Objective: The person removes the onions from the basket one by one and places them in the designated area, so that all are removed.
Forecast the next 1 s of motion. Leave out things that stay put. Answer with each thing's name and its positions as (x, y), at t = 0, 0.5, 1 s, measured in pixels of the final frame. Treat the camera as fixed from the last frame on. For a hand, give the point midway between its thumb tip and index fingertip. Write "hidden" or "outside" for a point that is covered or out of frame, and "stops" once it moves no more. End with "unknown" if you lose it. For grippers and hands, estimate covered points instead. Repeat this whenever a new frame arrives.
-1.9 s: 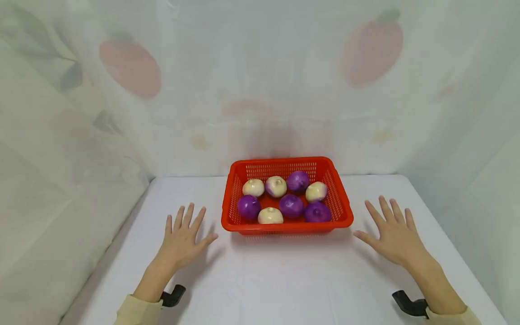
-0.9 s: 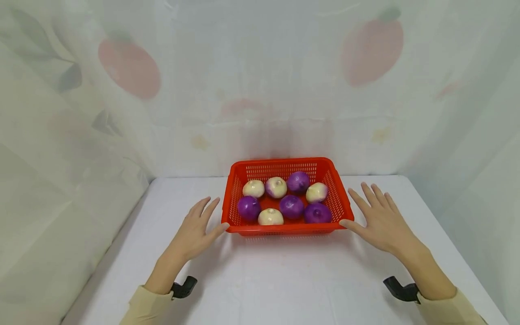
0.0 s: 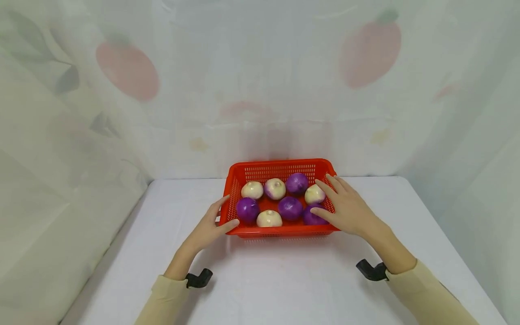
right hand: (311, 197) (300, 192) (289, 191)

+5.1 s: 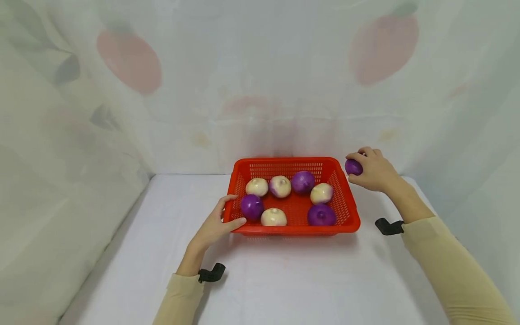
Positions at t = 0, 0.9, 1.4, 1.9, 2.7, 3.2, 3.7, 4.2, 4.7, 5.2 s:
purple onion: (357, 166) (358, 184) (359, 188) stops
right hand: (344, 168) (345, 184) (345, 186) (352, 172) (331, 162) (313, 173) (308, 184) (308, 192) stops

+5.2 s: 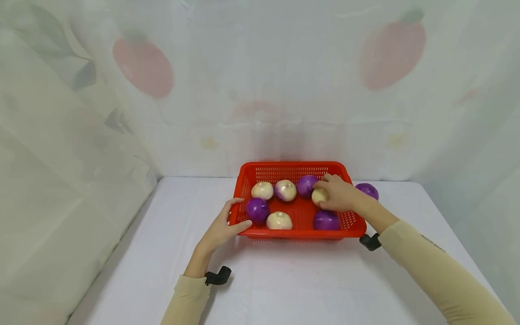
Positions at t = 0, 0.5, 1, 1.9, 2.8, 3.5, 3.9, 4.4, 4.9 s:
white onion with purple patch: (323, 195) (329, 192) (344, 184) (381, 175) (388, 189) (388, 193) stops
right hand: (310, 197) (318, 193) (336, 186) (370, 173) (379, 187) (382, 187) (382, 174) (365, 169) (343, 168)

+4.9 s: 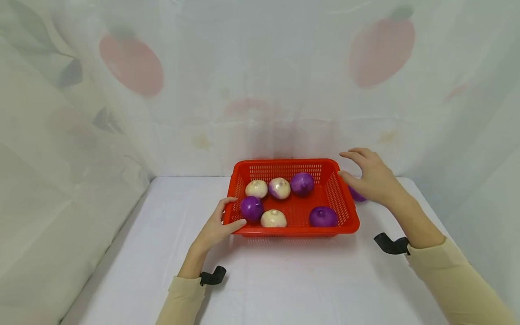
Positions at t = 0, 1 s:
right hand: (336, 165) (279, 186)

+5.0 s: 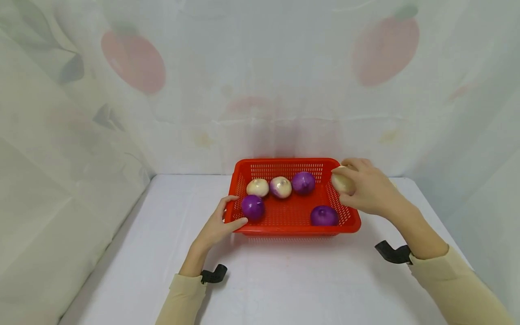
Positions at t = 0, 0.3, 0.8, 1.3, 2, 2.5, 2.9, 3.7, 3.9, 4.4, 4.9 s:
white onion: (344, 181) (357, 181) (368, 188) (368, 200) (368, 210) stops
right hand: (334, 185) (347, 184) (356, 192) (356, 203) (353, 211) (357, 206) (357, 193) (327, 196) (322, 200) (315, 213) (305, 210)

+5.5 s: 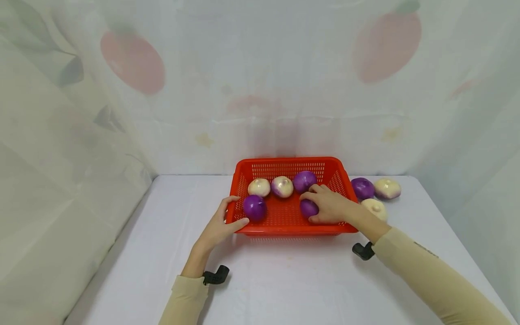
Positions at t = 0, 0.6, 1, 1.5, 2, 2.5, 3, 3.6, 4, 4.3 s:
purple onion: (314, 207) (317, 200) (327, 198) (349, 195) (376, 188) (392, 192) (398, 199) (399, 206) stops
right hand: (300, 211) (305, 204) (315, 201) (338, 197) (365, 190) (381, 194) (388, 200) (388, 206) stops

